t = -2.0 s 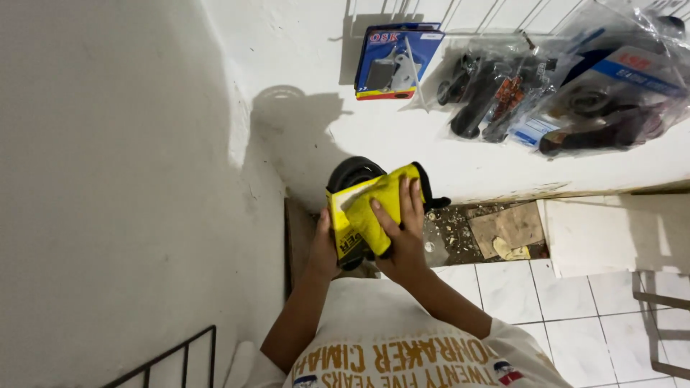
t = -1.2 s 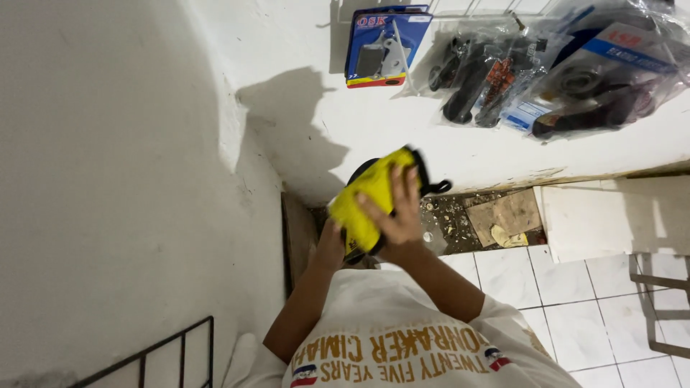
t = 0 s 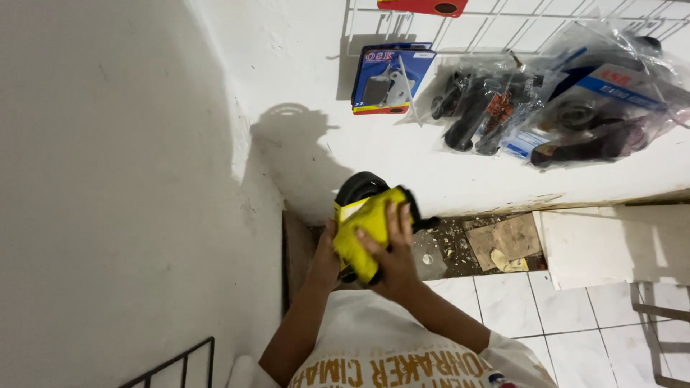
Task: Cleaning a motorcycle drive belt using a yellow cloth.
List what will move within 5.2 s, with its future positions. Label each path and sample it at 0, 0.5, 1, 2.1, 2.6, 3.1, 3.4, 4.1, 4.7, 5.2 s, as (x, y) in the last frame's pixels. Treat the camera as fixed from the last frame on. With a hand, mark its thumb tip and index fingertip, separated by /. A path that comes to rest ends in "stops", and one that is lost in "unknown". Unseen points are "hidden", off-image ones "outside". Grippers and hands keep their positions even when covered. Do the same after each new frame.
black drive belt in yellow sleeve: (354, 219) (352, 218) (361, 231) (358, 224) (359, 220) (359, 215) (362, 216) (349, 210) (347, 210) (337, 206)
yellow cloth with black trim: (374, 231) (382, 211) (381, 208) (401, 219) (393, 227) (383, 240) (398, 225) (369, 267) (387, 241) (378, 252)
left hand: (329, 219)/(359, 215) (329, 217)/(359, 211) (341, 227)/(363, 225) (333, 225)/(361, 218) (334, 228)/(359, 217) (328, 225)/(362, 212) (331, 225)/(365, 211) (313, 220)/(362, 202) (306, 225)/(358, 202) (296, 223)/(336, 193)
right hand: (355, 255)/(364, 223) (371, 235)/(370, 206) (353, 235)/(361, 203) (384, 237)/(392, 208) (382, 237)/(390, 213) (370, 262)/(378, 231) (372, 247)/(381, 221) (358, 291)/(358, 262) (375, 264)/(367, 244) (361, 282)/(358, 259)

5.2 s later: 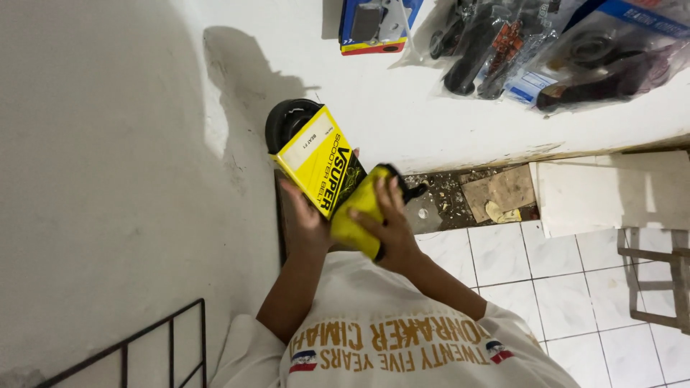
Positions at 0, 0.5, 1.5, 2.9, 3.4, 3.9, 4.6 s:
black drive belt in yellow sleeve: (320, 162) (324, 164) (346, 172) (354, 178) (356, 182) (366, 179) (367, 183)
yellow cloth with black trim: (365, 210) (374, 203) (388, 187) (388, 185) (396, 177) (364, 211) (369, 198)
left hand: (276, 181)/(319, 148) (281, 183)/(337, 150) (312, 187)/(352, 169) (323, 183)/(358, 173) (327, 187)/(358, 179) (332, 189)/(362, 181) (342, 192)/(367, 182)
right hand: (349, 241)/(344, 217) (361, 228)/(350, 208) (367, 207)/(379, 178) (373, 207)/(374, 187) (364, 206)/(385, 171) (348, 232)/(348, 214) (347, 219)/(355, 190)

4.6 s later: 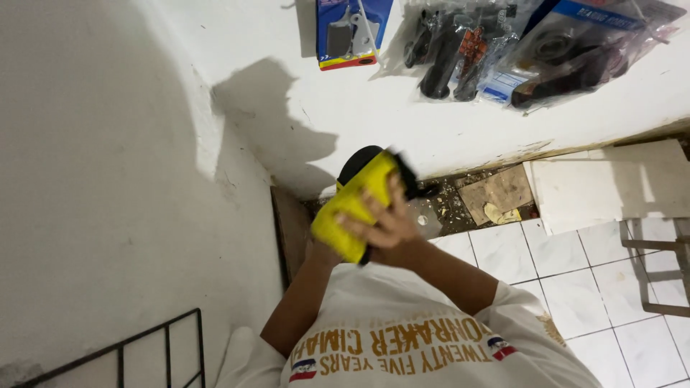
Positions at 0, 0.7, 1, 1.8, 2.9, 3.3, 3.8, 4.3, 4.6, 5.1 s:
black drive belt in yellow sleeve: (360, 192) (360, 205) (358, 204) (357, 195) (349, 186) (345, 185) (337, 179) (349, 181) (346, 178) (329, 174)
yellow cloth with black trim: (360, 205) (391, 172) (391, 178) (381, 194) (493, 371) (463, 370) (370, 192) (378, 184) (375, 185) (371, 202)
left hand: (337, 202)/(361, 191) (339, 205)/(361, 198) (335, 203)/(361, 195) (330, 200)/(359, 191) (309, 185)/(359, 173) (307, 186)/(357, 171) (306, 193)/(341, 179) (319, 191)/(355, 181) (318, 189)/(348, 177) (296, 191)/(338, 169)
right hand: (341, 227)/(345, 198) (357, 196)/(372, 166) (349, 219)/(358, 190) (362, 216)/(363, 194) (390, 278)/(385, 256) (395, 264)/(382, 230) (354, 237)/(378, 181) (354, 225)/(373, 166) (364, 212)/(364, 180) (359, 221)/(364, 194)

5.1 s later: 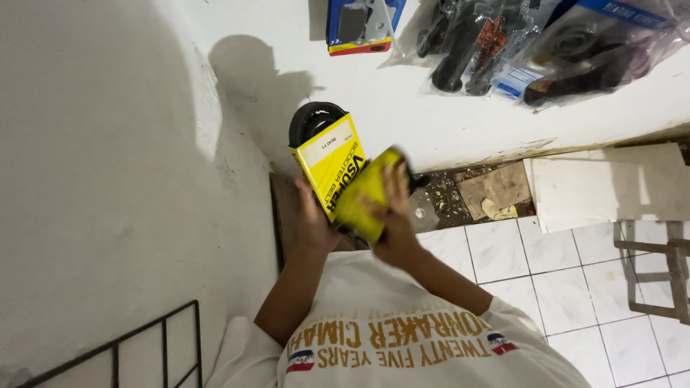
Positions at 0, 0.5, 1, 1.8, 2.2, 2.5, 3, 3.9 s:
black drive belt in yellow sleeve: (330, 164) (322, 164) (321, 151) (321, 142) (326, 149) (325, 150) (320, 163) (354, 147)
yellow cloth with black trim: (372, 194) (378, 197) (360, 211) (363, 195) (368, 192) (363, 210) (380, 186) hidden
left hand: (296, 180)/(339, 159) (286, 179)/(332, 147) (282, 167)/(322, 143) (283, 153)/(336, 129) (299, 171)/(333, 151) (293, 175)/(339, 151) (291, 186)/(339, 156) (320, 161)/(368, 141)
right hand: (359, 213)/(366, 186) (357, 223)/(359, 197) (354, 238)/(347, 216) (355, 224)/(348, 200) (352, 223)/(353, 193) (353, 245)/(349, 216) (353, 225)/(356, 194) (428, 253)/(418, 222)

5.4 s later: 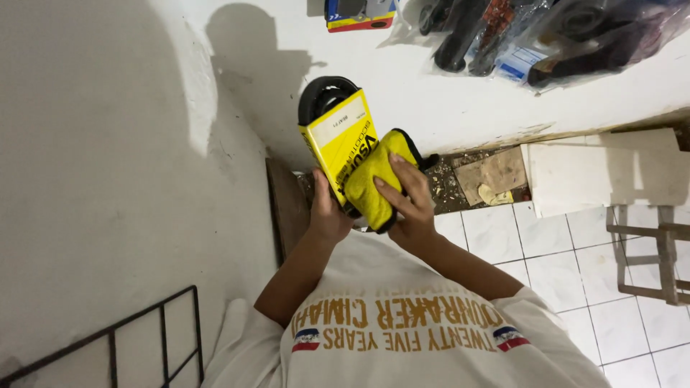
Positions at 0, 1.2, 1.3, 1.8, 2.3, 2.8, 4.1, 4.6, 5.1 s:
black drive belt in yellow sleeve: (340, 143) (331, 138) (330, 140) (342, 146) (353, 145) (348, 149) (359, 157) (363, 174) (360, 172)
yellow cloth with black trim: (382, 179) (365, 203) (356, 221) (384, 183) (396, 158) (372, 181) (359, 179) (401, 126) (384, 143)
left hand: (313, 170)/(355, 151) (299, 167)/(352, 135) (295, 164)/(350, 136) (304, 165)/(356, 146) (317, 162)/(360, 148) (317, 167)/(353, 153) (336, 177)/(360, 162) (340, 179)/(367, 170) (337, 182)/(359, 166)
right hand: (370, 207)/(377, 180) (353, 228)/(357, 198) (350, 243)/(346, 218) (360, 219)/(362, 185) (365, 193)/(381, 154) (359, 208)/(365, 180) (353, 191)/(343, 176) (369, 164)/(373, 129) (362, 174)/(362, 138)

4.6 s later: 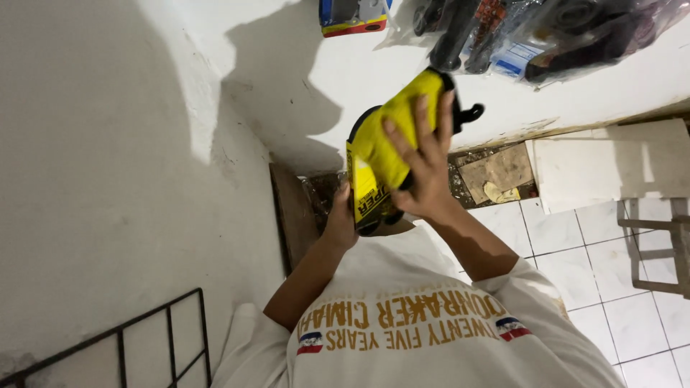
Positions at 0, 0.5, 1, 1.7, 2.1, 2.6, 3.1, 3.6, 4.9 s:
black drive belt in yellow sleeve: (369, 177) (366, 174) (369, 162) (362, 166) (362, 164) (356, 152) (348, 153) (341, 154) (332, 148)
yellow cloth with black trim: (404, 127) (388, 145) (359, 174) (398, 151) (396, 151) (363, 203) (383, 182) (398, 171) (395, 187)
left hand: (346, 182)/(372, 172) (344, 185)/(364, 168) (349, 185)/(367, 169) (338, 182)/(359, 163) (336, 178)/(362, 164) (324, 172)/(360, 161) (317, 173)/(350, 156) (312, 173)/(352, 152) (301, 173)/(344, 134)
right hand: (374, 166)/(376, 131) (367, 175)/(366, 141) (357, 191)/(350, 162) (368, 174)/(375, 147) (376, 186)/(375, 152) (360, 226)/(351, 206) (372, 214)/(363, 191) (374, 207)/(378, 175) (381, 218)/(380, 191)

